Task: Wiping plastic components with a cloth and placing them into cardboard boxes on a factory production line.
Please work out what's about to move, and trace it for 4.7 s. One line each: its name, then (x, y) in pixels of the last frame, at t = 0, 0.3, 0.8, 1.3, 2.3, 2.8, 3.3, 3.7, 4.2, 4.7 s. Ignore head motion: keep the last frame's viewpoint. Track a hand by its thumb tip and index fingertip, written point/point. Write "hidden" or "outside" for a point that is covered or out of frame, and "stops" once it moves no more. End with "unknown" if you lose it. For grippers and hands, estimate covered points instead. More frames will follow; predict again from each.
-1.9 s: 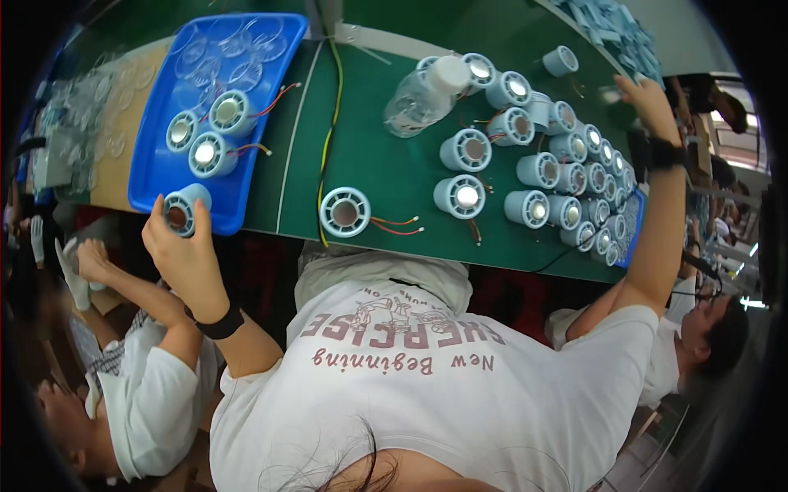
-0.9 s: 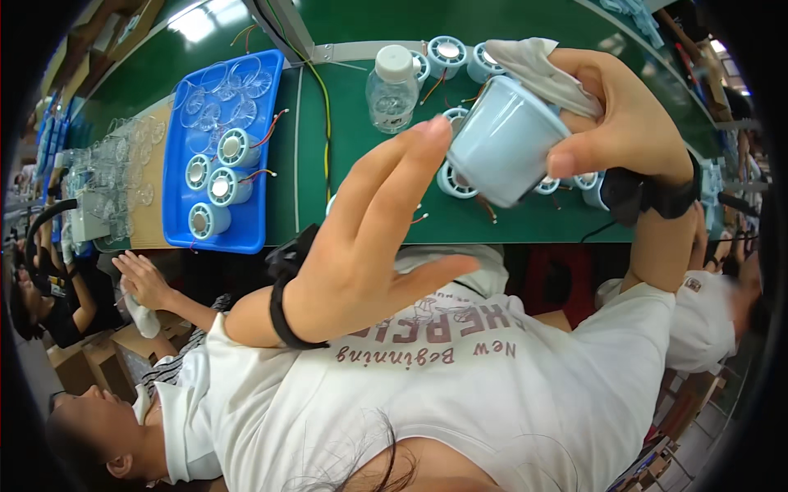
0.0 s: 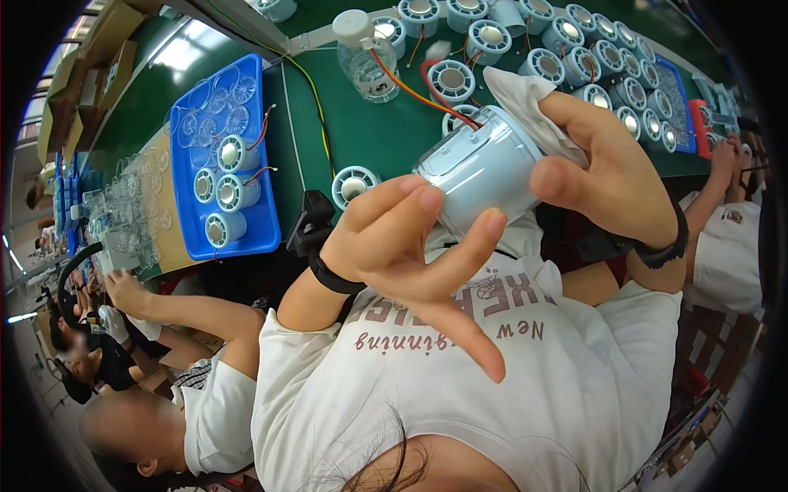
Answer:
light blue cylindrical fan housing: (480, 170) (595, 152) (580, 134) (574, 133) stops
light blue cylindrical fan housing: (355, 188) (355, 188) (354, 185) (325, 155) (326, 145) stops
light blue cylindrical fan housing: (461, 119) (461, 119) (461, 119) (461, 119) (433, 205) (302, 197) (284, 175) (339, 147) (369, 166) (366, 164)
white wiping cloth: (532, 108) (635, 140) (609, 135) (621, 118) (358, 24) (383, 18) (408, 13) (425, 147) (479, 206) (481, 172)
clear plastic bottle with white cap: (367, 57) (367, 57) (367, 57) (367, 57) (362, 68) (425, 39) (368, 74) stops
left hand: (486, 241)/(463, 185) (408, 214)/(417, 157) (364, 215)/(358, 160) (349, 173)/(317, 125) (437, 250)/(421, 188) (213, 280)/(285, 158) (226, 213)/(275, 148) (266, 179)/(330, 125) (270, 210)/(357, 131) (298, 214)/(361, 133)
right hand: (521, 172)/(497, 105) (589, 178)/(610, 140) (579, 143)/(600, 130) (613, 121)/(612, 91) (350, 42)/(362, 26) outside (390, 20)/outside (426, 120)/(407, 114) (476, 198)/(466, 171) (468, 192)/(452, 170)

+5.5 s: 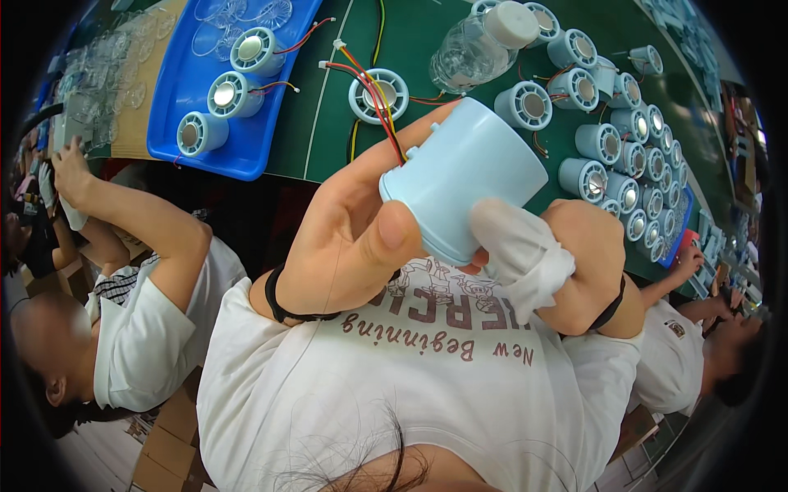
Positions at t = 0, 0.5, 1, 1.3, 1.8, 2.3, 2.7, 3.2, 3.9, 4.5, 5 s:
light blue cylindrical fan housing: (464, 180) (475, 201) (489, 189) (477, 199) (483, 163) (518, 178) (518, 176) (523, 178) (506, 168) (475, 199) (425, 142)
light blue cylindrical fan housing: (646, 59) (646, 59) (646, 59) (646, 59) (646, 59) (646, 59) (646, 59) (646, 59) (646, 59) (646, 59) (718, 154)
white wiping cloth: (523, 256) (592, 119) (548, 248) (627, 105) (661, 174) (578, 220) (638, 150) (539, 274) (530, 266) (760, 193) hidden
left hand: (389, 206)/(458, 110) (373, 258)/(487, 134) (427, 213)/(482, 124) (375, 231)/(492, 138) (371, 107)/(437, 76) (473, 138)/(502, 116) (427, 118)/(510, 130) (405, 114)/(514, 150) (412, 109)/(516, 145) (463, 244)/(486, 170) (415, 204)/(438, 137)
right hand: (508, 262)/(521, 251) (573, 144)/(577, 105) (524, 265)/(531, 249) (606, 140)/(605, 125) (625, 191)/(631, 151) (552, 235)/(575, 233) (614, 174)/(615, 176) (539, 263)/(539, 242) (520, 263)/(533, 257) (745, 169)/(743, 185) (704, 142)/(712, 154)

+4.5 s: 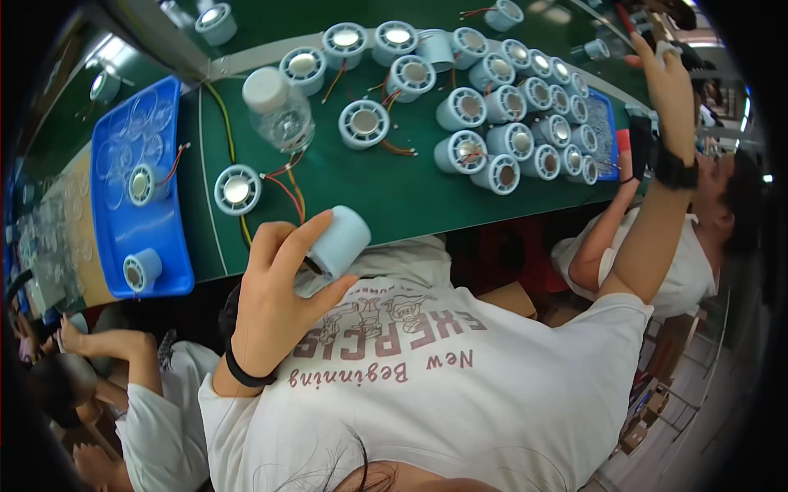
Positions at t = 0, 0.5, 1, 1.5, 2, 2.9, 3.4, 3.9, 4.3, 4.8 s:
light blue cylindrical fan housing: (337, 241) (296, 207) stops
light blue cylindrical fan housing: (597, 49) (600, 59) (610, 67) outside (342, 182) (380, 191) (409, 194) (397, 165) (402, 166) (408, 164)
light blue cylindrical fan housing: (504, 15) (504, 15) (504, 15) (504, 15) (504, 15) (504, 15) (504, 15) (590, 61) (585, 17) (494, 164)
white wiping cloth: (666, 52) (651, 23) (635, 0) outside (485, 93) (589, 117) (604, 63) (608, 38) (610, 26) (574, 166)
left hand: (347, 282)/(329, 215) (313, 261)/(300, 200) (306, 251)/(318, 193) (353, 296)/(351, 195) (359, 261)/(329, 155) (425, 259)/(363, 123) (387, 209)/(433, 162) (387, 195)/(420, 160) (384, 202)/(415, 176) (412, 239)/(412, 187)
right hand: (634, 39)/(645, 58) (601, 45)/(615, 51) (607, 63)/(622, 72) outside (411, 216)/(394, 109) (601, 98)/(562, 96) (643, 44)/(640, 31) (579, 54)/(597, 56) (589, 30)/(589, 3) (526, 219)/(510, 129)

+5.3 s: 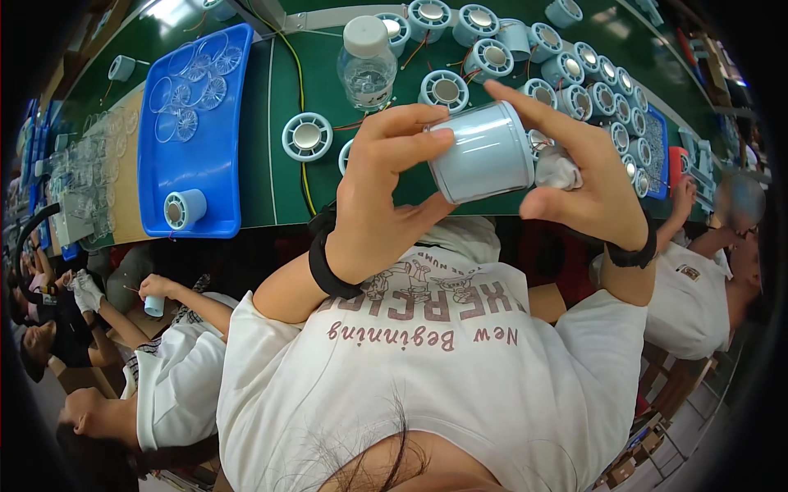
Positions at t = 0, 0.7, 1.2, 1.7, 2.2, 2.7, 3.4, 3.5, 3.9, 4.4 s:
light blue cylindrical fan housing: (481, 153) (490, 101) (537, 98) stops
light blue cylindrical fan housing: (564, 11) (564, 11) (564, 11) (613, 30) (521, 129) (467, 147) (511, 198) (505, 193) (497, 179) (497, 179)
white wiping cloth: (555, 169) (514, 111) (529, 114) (549, 118) (577, 126) (550, 162) (547, 213) (540, 214) (524, 216) (633, 16)
left hand: (467, 198)/(439, 121) (468, 179)/(461, 125) (480, 163)/(473, 113) (475, 189)/(481, 129) (498, 179)/(500, 75) (408, 133)/(459, 147) (453, 179)/(449, 174) (457, 178)/(451, 146) (468, 176)/(474, 139) (456, 200)/(470, 171)
right hand: (506, 221)/(496, 98) (504, 116)/(482, 72) (646, 44)/(645, 29) (598, 39)/(600, 18) (544, 132)/(521, 83) (527, 164)/(516, 87) (502, 229)/(523, 165) (497, 216)/(521, 165) (503, 204)/(525, 167) (613, 32)/(624, 21)

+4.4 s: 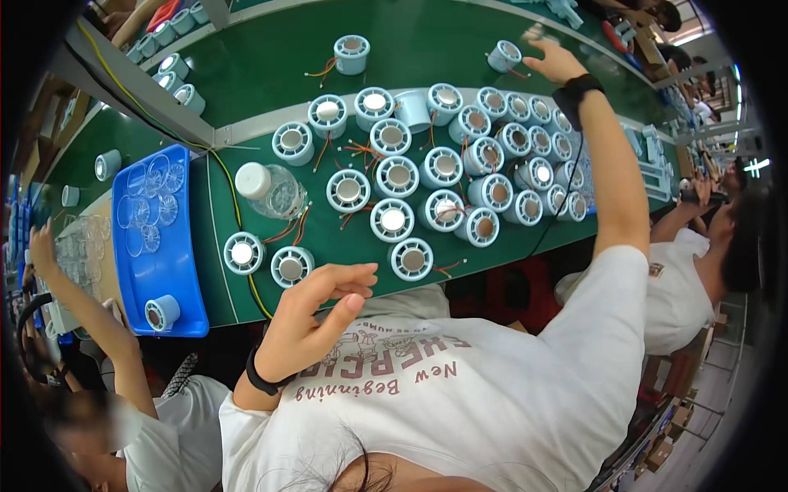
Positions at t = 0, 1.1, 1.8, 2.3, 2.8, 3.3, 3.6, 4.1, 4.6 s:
light blue cylindrical fan housing: (504, 55) (376, 230) (452, 334) (512, 398) (496, 371) hidden hidden hidden hidden
light blue cylindrical fan housing: (351, 54) (351, 54) (351, 54) (351, 54) (351, 54) (351, 54) (351, 54) (484, 91) (444, 315)
white wiping cloth: (534, 33) (454, 213) (499, 341) hidden hidden hidden (517, 28) (541, 107) (503, 329)
left hand: (356, 299)/(368, 269) (346, 274)/(347, 220) (426, 354)/(441, 293) (453, 380)/(468, 358) (450, 362)/(463, 344) (418, 351)/(439, 326) (396, 349)/(423, 321) (415, 352)/(435, 320) (431, 346)/(430, 288)
right hand: (517, 58)/(528, 41) (441, 216)/(392, 156) (463, 366)/(461, 288) (503, 399)/(520, 393) (488, 373)/(513, 365) (540, 144)/(547, 117) (511, 75)/(498, 39) (514, 115)/(505, 52) (498, 318)/(468, 279)

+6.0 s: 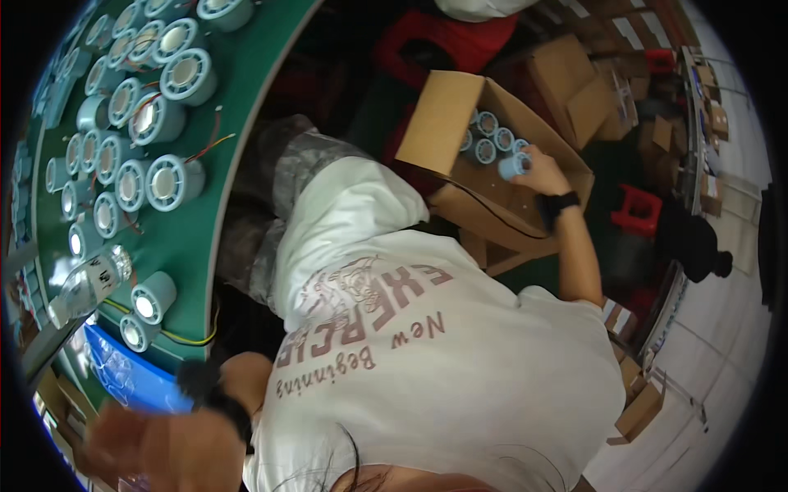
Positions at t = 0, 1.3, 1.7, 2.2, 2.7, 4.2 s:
light blue cylindrical fan housing: hidden hidden hidden (44, 178) (121, 242) (184, 251)
light blue cylindrical fan housing: (35, 324) (35, 324) (35, 324) (35, 324) hidden (135, 298)
left hand: (145, 327)/(120, 294) outside (177, 388)/(136, 340) (78, 274)/(110, 193) (90, 320)/(75, 293) (220, 303)/(110, 345)

